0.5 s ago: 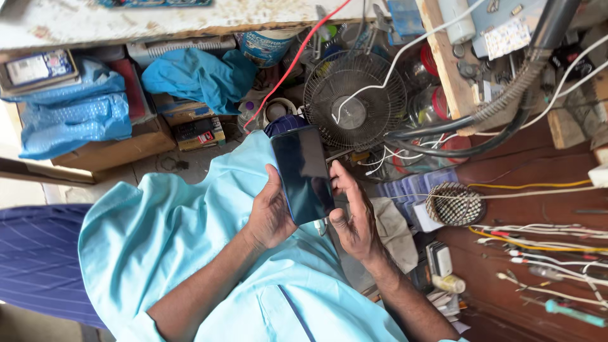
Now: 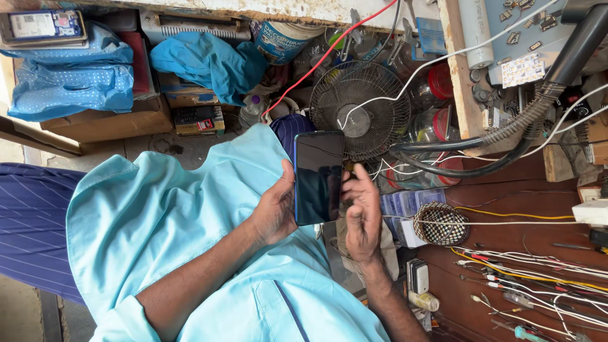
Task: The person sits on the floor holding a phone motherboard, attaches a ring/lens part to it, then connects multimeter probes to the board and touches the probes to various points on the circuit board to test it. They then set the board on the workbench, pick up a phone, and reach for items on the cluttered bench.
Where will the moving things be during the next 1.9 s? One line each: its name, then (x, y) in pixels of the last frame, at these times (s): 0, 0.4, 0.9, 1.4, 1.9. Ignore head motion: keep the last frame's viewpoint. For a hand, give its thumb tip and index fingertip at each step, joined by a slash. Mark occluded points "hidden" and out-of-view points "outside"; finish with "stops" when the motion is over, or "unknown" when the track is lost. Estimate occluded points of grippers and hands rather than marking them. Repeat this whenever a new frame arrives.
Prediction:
dark smartphone with blue edge: (318, 178) (321, 182) (322, 183) (323, 185) (326, 189)
left hand: (284, 160)/(332, 170) (286, 160)/(337, 167) (288, 163)/(333, 174) (292, 166)/(332, 179) (299, 167)/(338, 182)
right hand: (357, 211)/(357, 170) (361, 232)/(339, 193) (351, 240)/(324, 207) (391, 199)/(367, 162) (360, 194)/(337, 182)

